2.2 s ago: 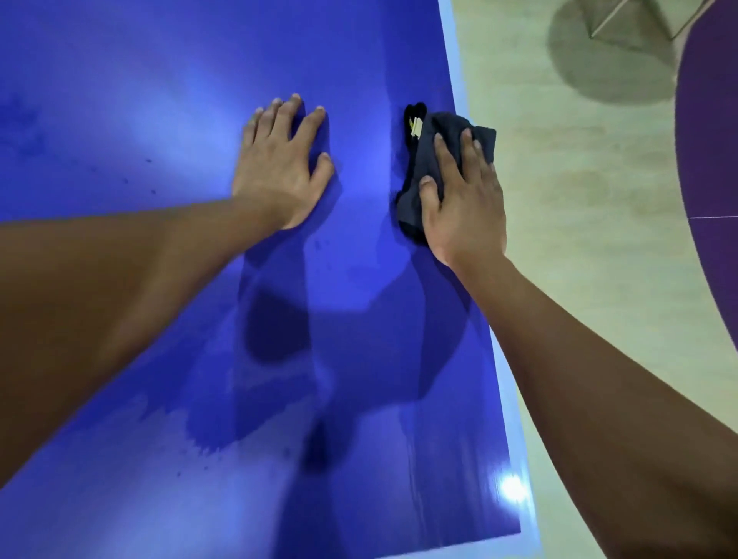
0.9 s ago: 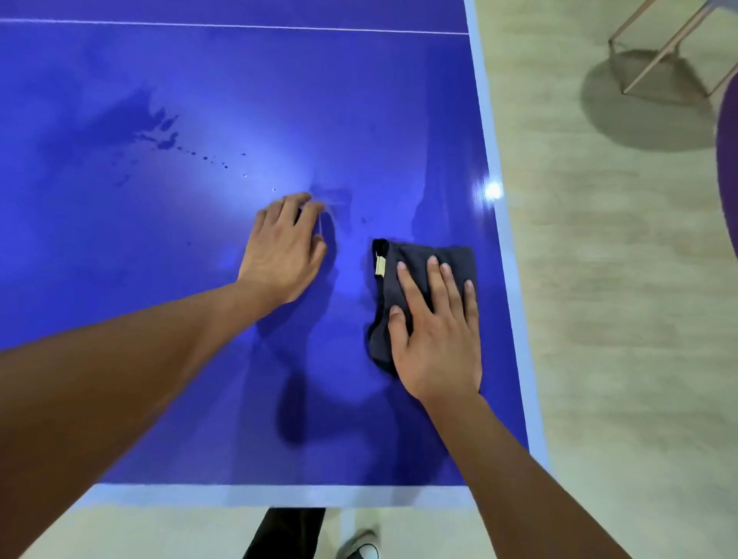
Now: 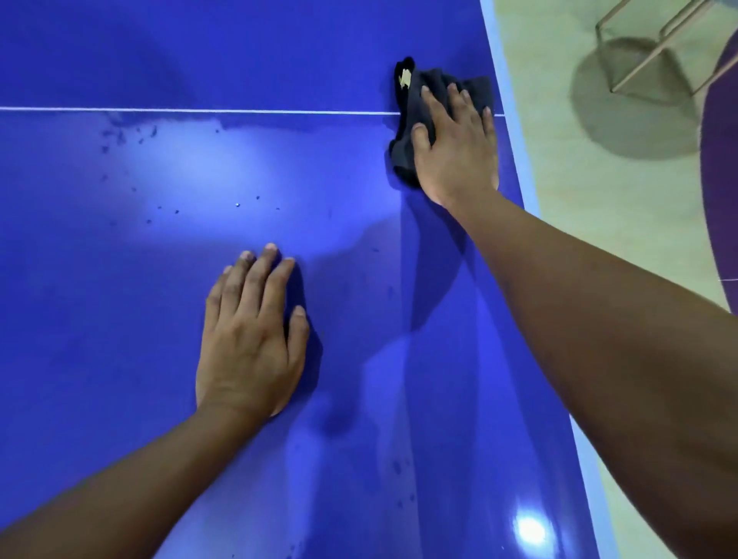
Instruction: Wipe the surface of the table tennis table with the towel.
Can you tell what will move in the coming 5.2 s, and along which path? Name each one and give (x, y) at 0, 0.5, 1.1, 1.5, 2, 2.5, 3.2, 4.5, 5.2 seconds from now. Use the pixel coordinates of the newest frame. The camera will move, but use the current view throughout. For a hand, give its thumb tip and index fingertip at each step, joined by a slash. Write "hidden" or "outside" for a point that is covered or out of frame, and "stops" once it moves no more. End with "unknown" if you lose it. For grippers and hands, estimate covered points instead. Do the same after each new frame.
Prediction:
dark gray towel: (442, 121) (388, 161) (392, 482) outside outside (313, 271) (275, 125) outside (182, 220)
left hand: (295, 308)/(282, 265) (291, 308)/(282, 268) (245, 506)/(240, 431) outside/(183, 509) (180, 526)/(185, 468) (175, 339)/(178, 288) (175, 335)/(175, 283) outside (49, 441)/(61, 381)
right hand: (424, 127)/(435, 90) (373, 172)/(367, 131) (367, 503)/(376, 434) outside outside (289, 282)/(298, 230) (250, 136)/(255, 93) outside (150, 231)/(163, 180)

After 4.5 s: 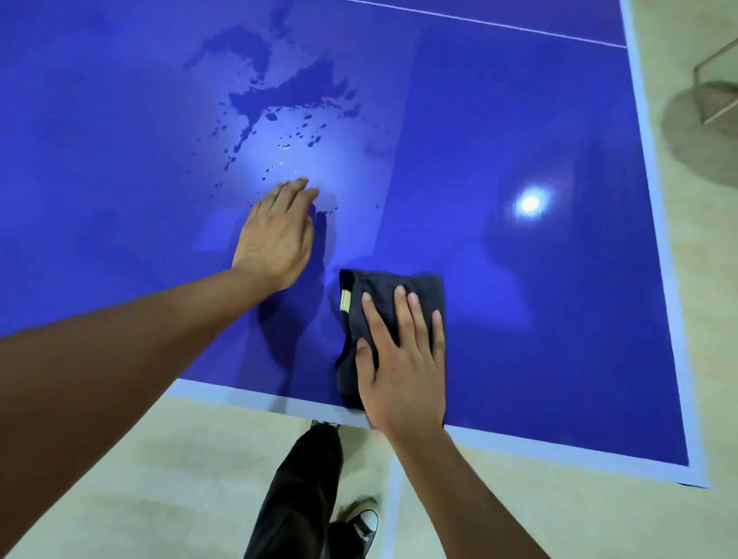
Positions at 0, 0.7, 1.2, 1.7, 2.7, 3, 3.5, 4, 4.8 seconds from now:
dark gray towel: (391, 334) (415, 63) (420, 11) (377, 124) (387, 190) (401, 107) (413, 46) (595, 62) (381, 61)
left hand: (303, 219)/(307, 200) (345, 141)/(345, 124) (344, 142)/(344, 123) (323, 142)/(326, 137) (316, 168)/(317, 157) (345, 127)/(346, 113) (407, 128)/(408, 114) (420, 138)/(425, 117) (413, 189)/(411, 159)
right hand: (368, 340)/(375, 297) (400, 63)/(410, 39) (404, 10)/outside (356, 130)/(367, 101) (368, 193)/(380, 162) (388, 107)/(397, 80) (398, 41)/(402, 17) (581, 62)/(592, 46) (367, 60)/(367, 36)

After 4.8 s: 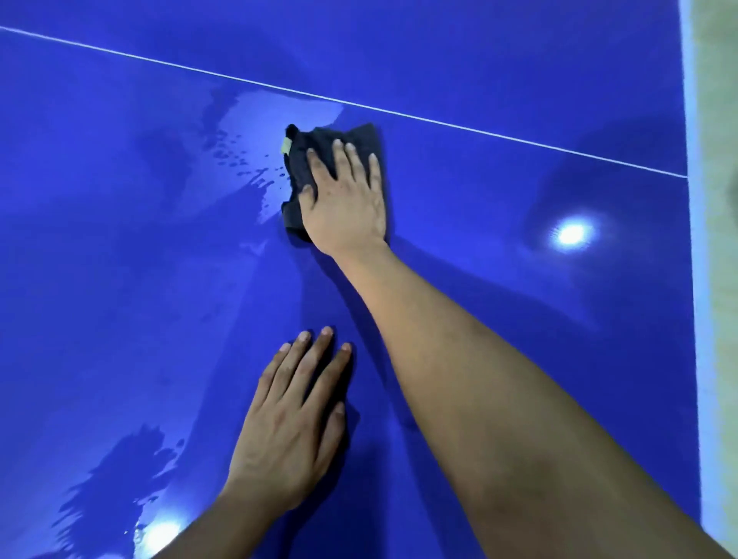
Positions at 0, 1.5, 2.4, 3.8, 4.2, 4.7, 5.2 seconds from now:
dark gray towel: (334, 184) (299, 286) (678, 414) outside outside outside outside
left hand: (335, 402)/(343, 348) outside/(300, 505) outside/(302, 507) outside outside outside outside
right hand: (312, 188)/(318, 152) (270, 292)/(283, 247) (673, 427)/(709, 391) outside outside/(489, 539) outside/(146, 555) outside

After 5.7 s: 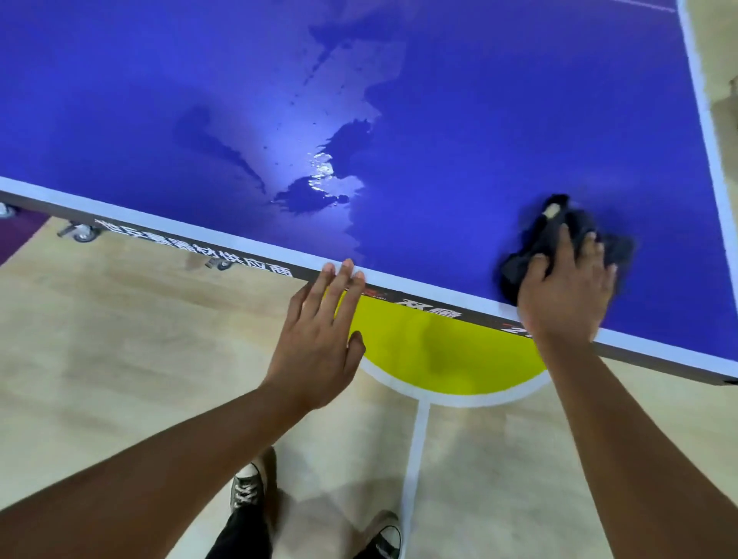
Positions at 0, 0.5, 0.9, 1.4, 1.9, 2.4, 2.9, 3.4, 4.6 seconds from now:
dark gray towel: (565, 257) (326, 231) (362, 137) (425, 12) outside (380, 5) (309, 109) (231, 197) outside
left hand: (354, 330)/(355, 276) (228, 249)/(250, 222) (241, 140)/(263, 119) (290, 34)/(294, 19) (294, 33)/(297, 16) (294, 31)/(297, 16) (237, 63)/(241, 48) (171, 107)/(178, 87) (241, 23)/(248, 6)
right hand: (545, 259)/(572, 231) (303, 225)/(318, 192) (340, 132)/(359, 106) (407, 7)/outside outside (364, 4)/outside (294, 110)/(297, 85) (208, 193)/(221, 162) outside

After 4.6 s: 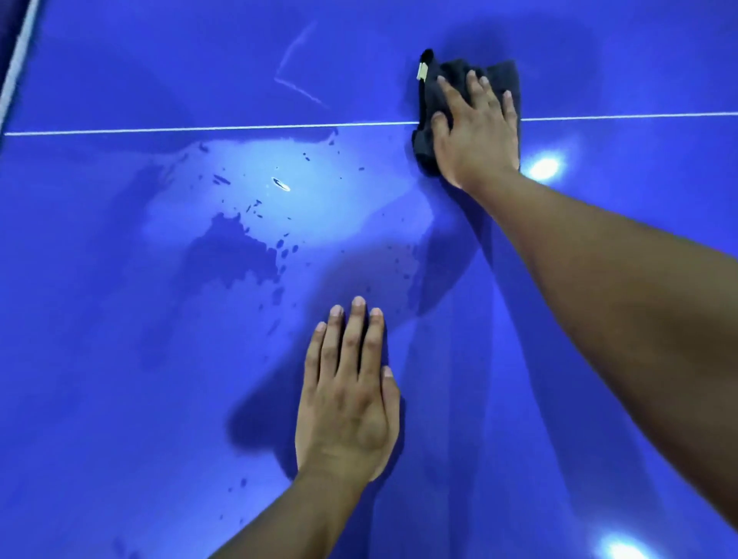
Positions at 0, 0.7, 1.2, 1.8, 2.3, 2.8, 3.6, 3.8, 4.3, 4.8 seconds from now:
dark gray towel: (467, 115) (429, 328) outside outside (413, 242) (556, 171) (372, 190) (528, 191) (695, 243) (360, 316)
left hand: (379, 367)/(367, 313) (354, 397)/(351, 346) outside outside/(279, 504) (351, 335)/(342, 293) (353, 333)/(343, 289) (348, 335)/(341, 291) (347, 335)/(341, 290) (349, 335)/(342, 290) (304, 520)/(303, 451)
right hand: (442, 116)/(449, 80) (411, 345)/(392, 296) outside outside/(390, 521) (390, 246)/(396, 201) (539, 178)/(550, 140) (351, 205)/(350, 163) (509, 199)/(515, 158) (672, 245)/(706, 211) (333, 330)/(340, 277)

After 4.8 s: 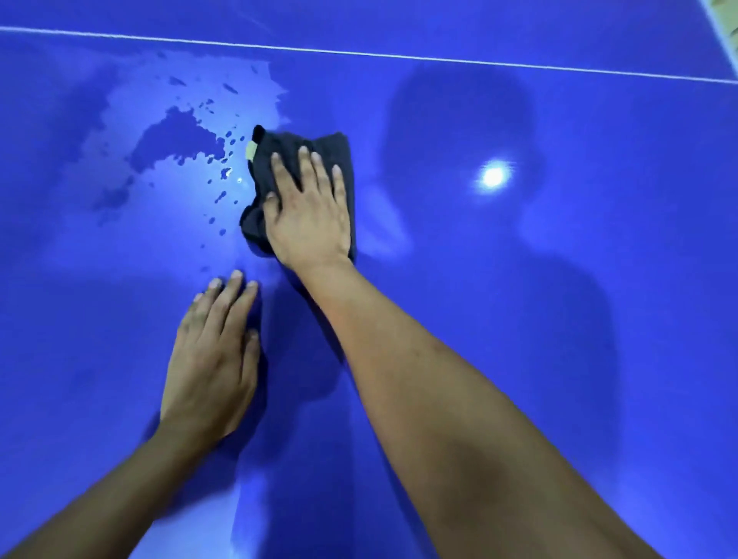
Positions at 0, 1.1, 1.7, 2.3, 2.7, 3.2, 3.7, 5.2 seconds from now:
dark gray towel: (300, 192) (414, 277) (493, 333) (416, 394) (404, 451) (598, 468) outside (266, 62)
left hand: (246, 334)/(247, 289) (243, 338)/(245, 291) outside/(215, 509) outside/(210, 510) outside/(208, 513) outside/(210, 515) outside/(195, 520) (52, 309)/(64, 264)
right hand: (276, 198)/(283, 158) (391, 283)/(412, 243) (474, 344)/(487, 299) (392, 408)/(408, 354) (384, 471)/(387, 413) (568, 475)/(597, 432) outside/(254, 534) (244, 67)/(257, 36)

